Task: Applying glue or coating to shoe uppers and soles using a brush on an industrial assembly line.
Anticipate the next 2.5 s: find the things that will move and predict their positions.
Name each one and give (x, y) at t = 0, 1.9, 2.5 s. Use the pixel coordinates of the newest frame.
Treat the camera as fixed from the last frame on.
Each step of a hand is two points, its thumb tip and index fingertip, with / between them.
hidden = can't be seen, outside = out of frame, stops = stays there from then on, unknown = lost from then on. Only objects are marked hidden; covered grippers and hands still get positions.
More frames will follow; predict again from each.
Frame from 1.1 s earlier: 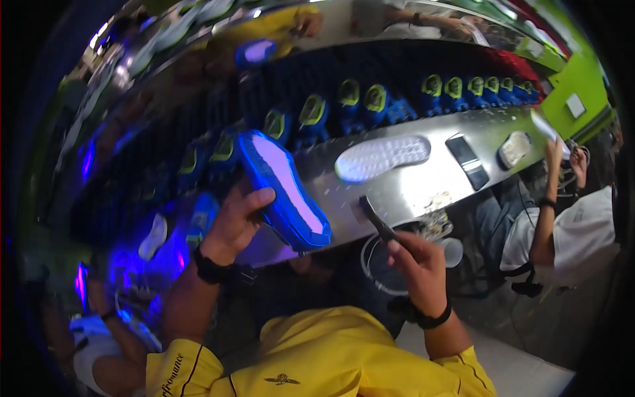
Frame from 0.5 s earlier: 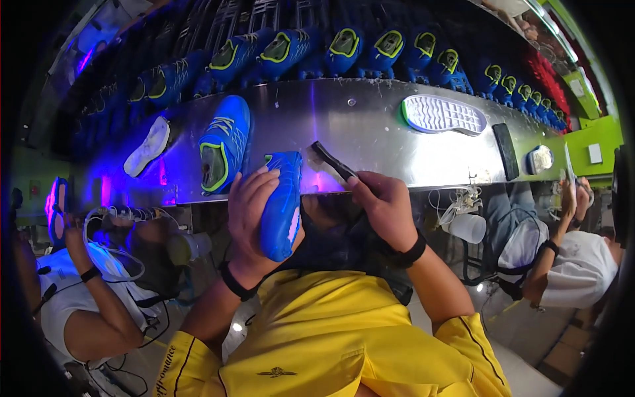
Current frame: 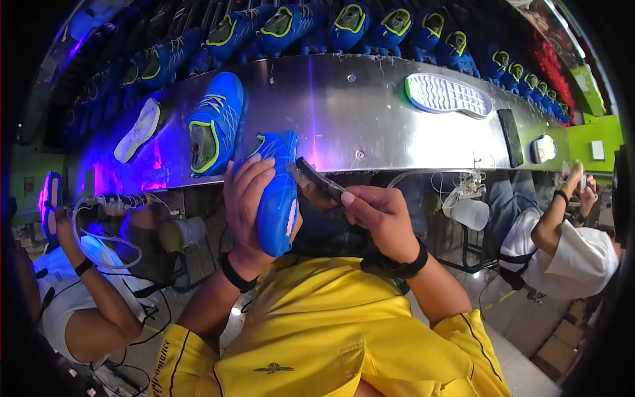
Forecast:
blue shoe upper: (277, 195) (267, 91) (313, 158)
black-handled glue brush: (319, 181) (322, 136) (374, 117)
left hand: (289, 198)/(269, 171) (276, 132)/(260, 69) (316, 210)/(291, 116)
right hand: (344, 195)/(334, 201) (339, 154)/(337, 147) (399, 146)/(391, 141)

